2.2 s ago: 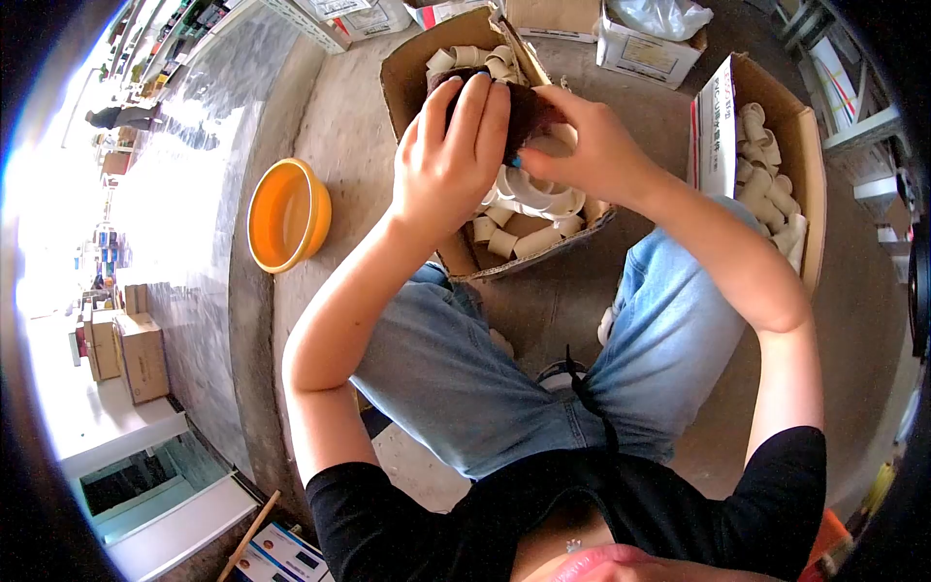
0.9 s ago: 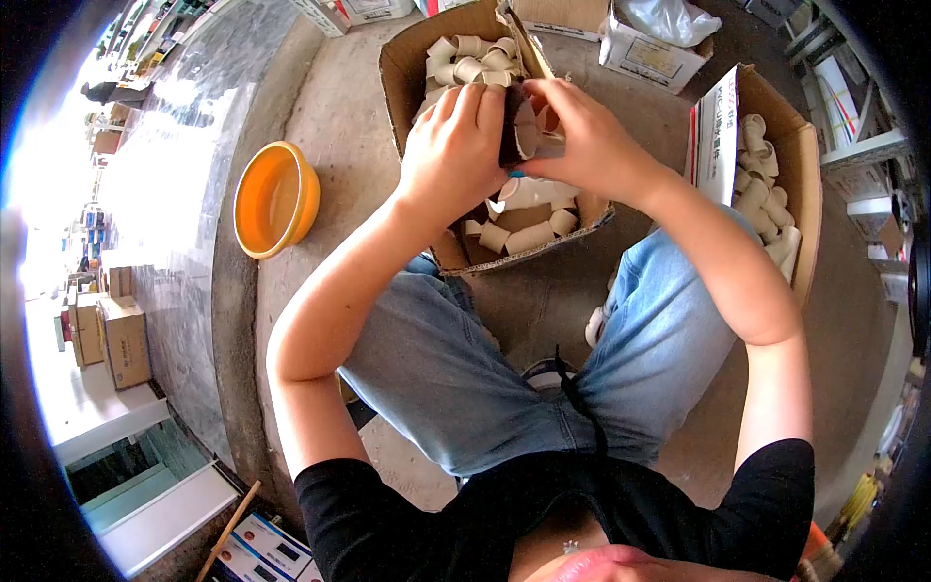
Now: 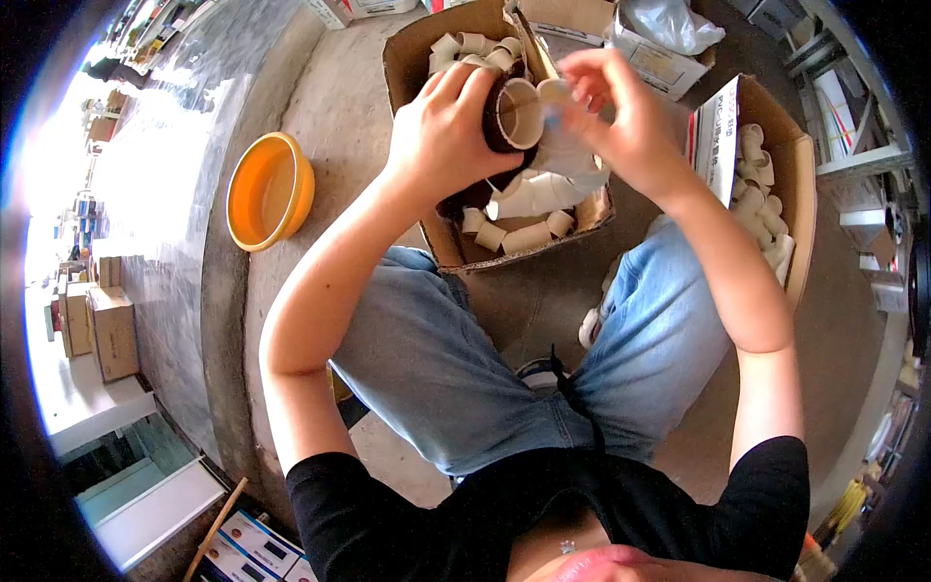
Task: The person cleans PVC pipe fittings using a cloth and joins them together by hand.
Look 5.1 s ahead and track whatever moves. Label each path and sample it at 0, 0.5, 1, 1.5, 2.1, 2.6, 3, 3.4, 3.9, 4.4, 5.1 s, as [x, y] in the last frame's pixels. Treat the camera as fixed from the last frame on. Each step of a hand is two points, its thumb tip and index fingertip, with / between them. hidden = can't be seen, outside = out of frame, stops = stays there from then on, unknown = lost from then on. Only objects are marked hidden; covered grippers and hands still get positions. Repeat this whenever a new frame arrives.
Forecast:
dark maroon cloth: [495, 134] [524, 124] [512, 113] [501, 117] [458, 127] [475, 199] [508, 237] [488, 235] [520, 185] [488, 245] [399, 181]
white PVC trap fitting: [532, 154] [527, 148] [536, 131] [520, 146] [498, 118] [499, 152] [528, 158] [543, 177] [530, 162] [512, 167] [513, 157]
left hand: [516, 142]/[500, 74] [513, 128]/[523, 81] [527, 141]/[512, 67] [510, 147]/[497, 72] [483, 130]/[438, 66] [499, 178]/[458, 118] [517, 159]/[543, 175] [489, 131]/[538, 177] [537, 197]/[499, 157] [513, 226]/[529, 195] [485, 195]/[479, 141]
right hand: [555, 112]/[561, 72] [527, 144]/[528, 165] [538, 126]/[536, 136] [531, 148]/[518, 132] [546, 92]/[519, 92] [524, 172]/[505, 159] [549, 187]/[535, 175] [537, 149]/[536, 156] [526, 175]/[526, 167] [532, 193]/[506, 183] [489, 198]/[487, 181]

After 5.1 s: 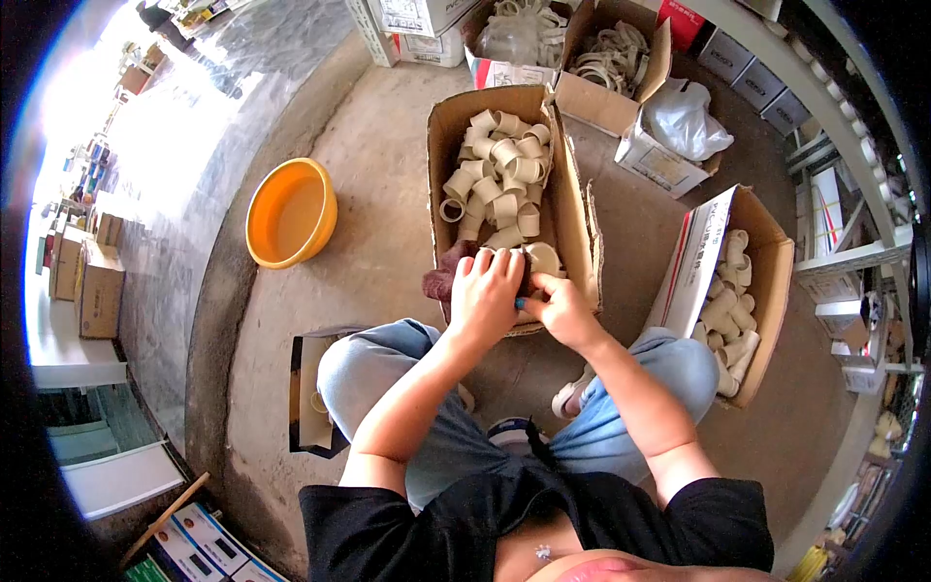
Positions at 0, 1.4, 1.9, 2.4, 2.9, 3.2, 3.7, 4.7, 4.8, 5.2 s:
dark maroon cloth: [448, 274] [529, 289] [511, 285] [523, 289] [522, 318] [530, 322] [510, 316] [525, 342] [516, 344] [517, 303]
white PVC trap fitting: [538, 274] [539, 289] [524, 262] [547, 276] [537, 281] [549, 292] [543, 314] [536, 302] [537, 305] [524, 270]
left hand: [511, 297]/[516, 257] [540, 309]/[527, 266] [534, 303]/[513, 267] [533, 320]/[528, 268] [543, 290]/[538, 283] [511, 267]/[544, 295] [521, 261]/[539, 288] [550, 331]/[543, 298] [544, 338]/[552, 312] [530, 315]/[513, 274]
right hand: [516, 304]/[515, 287] [537, 300]/[532, 288] [537, 300]/[528, 281] [524, 323]/[531, 305] [539, 307]/[538, 284] [541, 328]/[539, 299] [543, 317]/[549, 305] [541, 321]/[541, 313] [545, 332]/[544, 321] [533, 305]/[532, 296]

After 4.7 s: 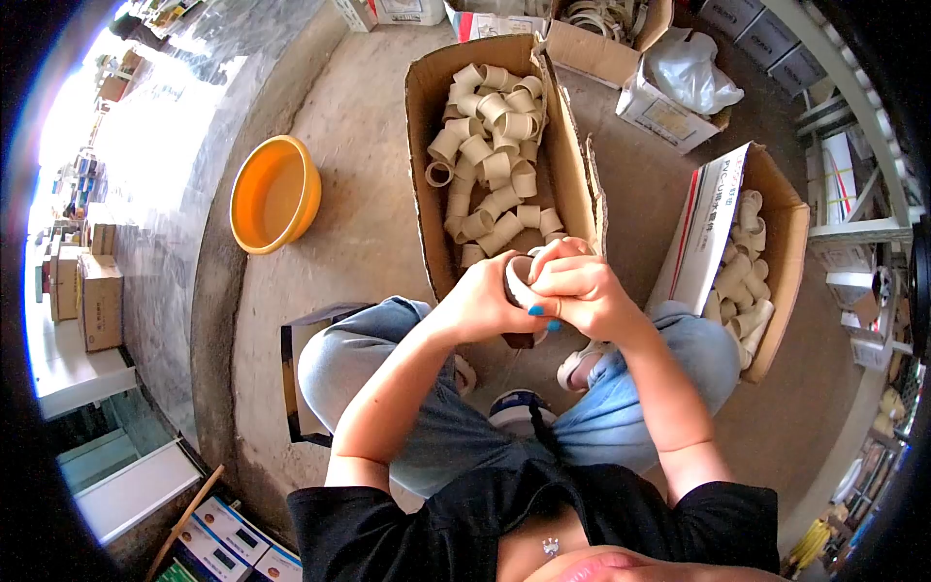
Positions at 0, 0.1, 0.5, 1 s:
dark maroon cloth: [516, 332] [504, 337] [507, 284] [498, 291]
white PVC trap fitting: [527, 285] [528, 291] [512, 246] [525, 264]
left hand: [545, 319]/[537, 277] [537, 331]/[547, 295] [523, 297]/[501, 249] [517, 312]/[503, 256]
right hand: [533, 310]/[533, 300] [538, 324]/[537, 311] [524, 289]/[522, 278] [527, 307]/[511, 295]

